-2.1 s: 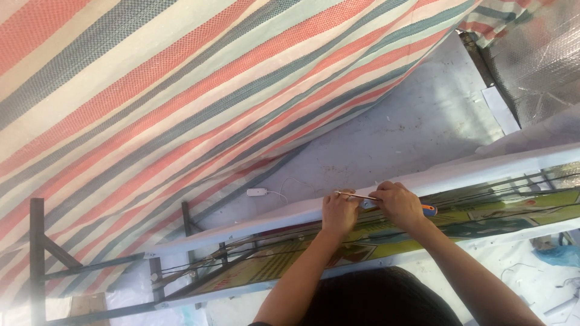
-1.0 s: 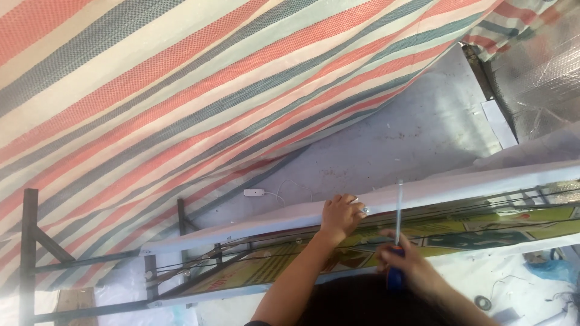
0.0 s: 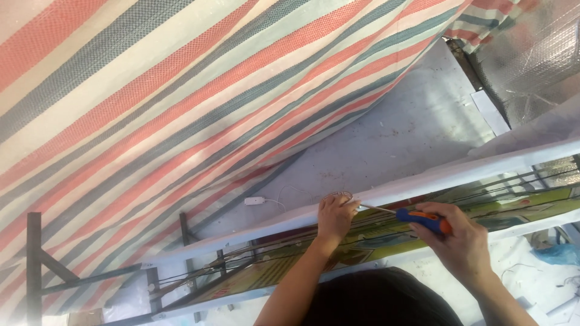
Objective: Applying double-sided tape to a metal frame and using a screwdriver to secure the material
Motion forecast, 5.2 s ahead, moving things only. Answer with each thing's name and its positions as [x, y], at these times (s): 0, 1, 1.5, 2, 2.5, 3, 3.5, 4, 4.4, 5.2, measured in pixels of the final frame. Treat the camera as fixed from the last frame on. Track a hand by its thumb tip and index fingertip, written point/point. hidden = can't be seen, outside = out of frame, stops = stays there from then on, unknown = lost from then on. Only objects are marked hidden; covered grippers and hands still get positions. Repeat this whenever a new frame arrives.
blue and orange screwdriver: [406, 216] [397, 213] [391, 211] [378, 224] [367, 226] [382, 207] [385, 206] stops
right hand: [416, 227]/[428, 205] [402, 225]/[410, 204] [403, 228]/[394, 206] [388, 247]/[381, 237] [374, 248]/[367, 235] [389, 220]/[390, 198] [394, 219]/[390, 199] [399, 221]/[394, 201] [402, 220]/[392, 204] [396, 222]/[392, 200]

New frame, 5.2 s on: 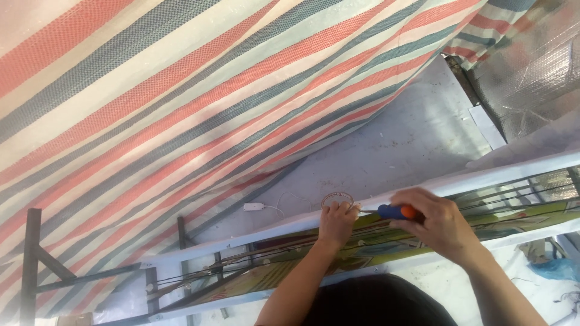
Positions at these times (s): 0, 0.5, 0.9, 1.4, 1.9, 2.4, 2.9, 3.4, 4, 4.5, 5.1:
blue and orange screwdriver: [388, 211] [421, 200] [515, 208] [378, 232] [306, 223] [308, 219] [371, 198] [374, 200] [370, 196] [396, 190] [408, 178]
roll of double-sided tape: [337, 204] [281, 236] [231, 266] [270, 220] [275, 211] [280, 212] [293, 203] [337, 189] [331, 193] [350, 198] [367, 196]
left hand: [354, 217]/[356, 204] [329, 219]/[330, 212] [222, 252]/[220, 241] [293, 234]/[291, 225] [295, 226]/[293, 226] [298, 231]/[298, 223] [312, 227]/[313, 213] [357, 203]/[357, 199] [355, 207]/[354, 201] [365, 219]/[372, 192] [381, 215]/[391, 190]
right hand: [395, 226]/[391, 204] [447, 218]/[456, 196] [511, 225]/[515, 190] [362, 243]/[360, 236] [314, 228]/[311, 219] [313, 229]/[312, 218] [375, 208]/[375, 197] [383, 196]/[378, 194] [375, 205]/[377, 197] [402, 194]/[402, 188] [412, 186]/[417, 179]

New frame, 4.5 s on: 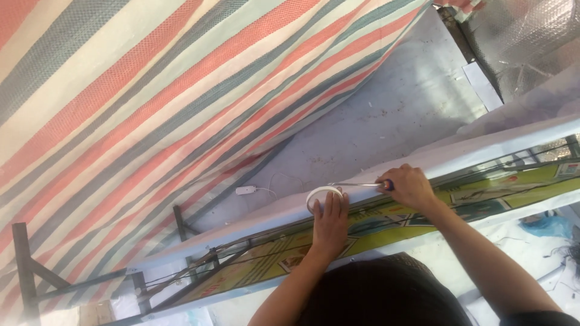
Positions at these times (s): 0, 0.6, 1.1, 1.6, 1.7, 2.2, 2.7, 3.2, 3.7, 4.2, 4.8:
blue and orange screwdriver: [375, 185] [387, 173] [420, 168] [391, 183] [392, 181] [392, 178] [536, 198] [532, 166] [509, 154] [509, 154] [499, 148]
roll of double-sided tape: [324, 200] [341, 197] [356, 191] [355, 191] [355, 190] [354, 178] [372, 168] [430, 149] [429, 146] [446, 158] [404, 166]
left hand: [341, 220]/[345, 193] [357, 215]/[365, 190] [370, 213]/[381, 187] [372, 211]/[379, 188] [375, 208]/[379, 188] [379, 198]/[379, 184] [387, 183]/[388, 181] [443, 170]/[446, 165] [448, 159]/[449, 162] [461, 179]/[472, 161] [433, 171]/[429, 170]
right hand: [381, 190]/[382, 182] [390, 182]/[396, 174] [426, 176]/[427, 170] [399, 188]/[398, 179] [399, 188]/[398, 179] [398, 186]/[397, 175] [515, 189]/[507, 195] [512, 168]/[509, 169] [499, 161]/[497, 149] [498, 155]/[497, 151] [488, 159]/[482, 144]

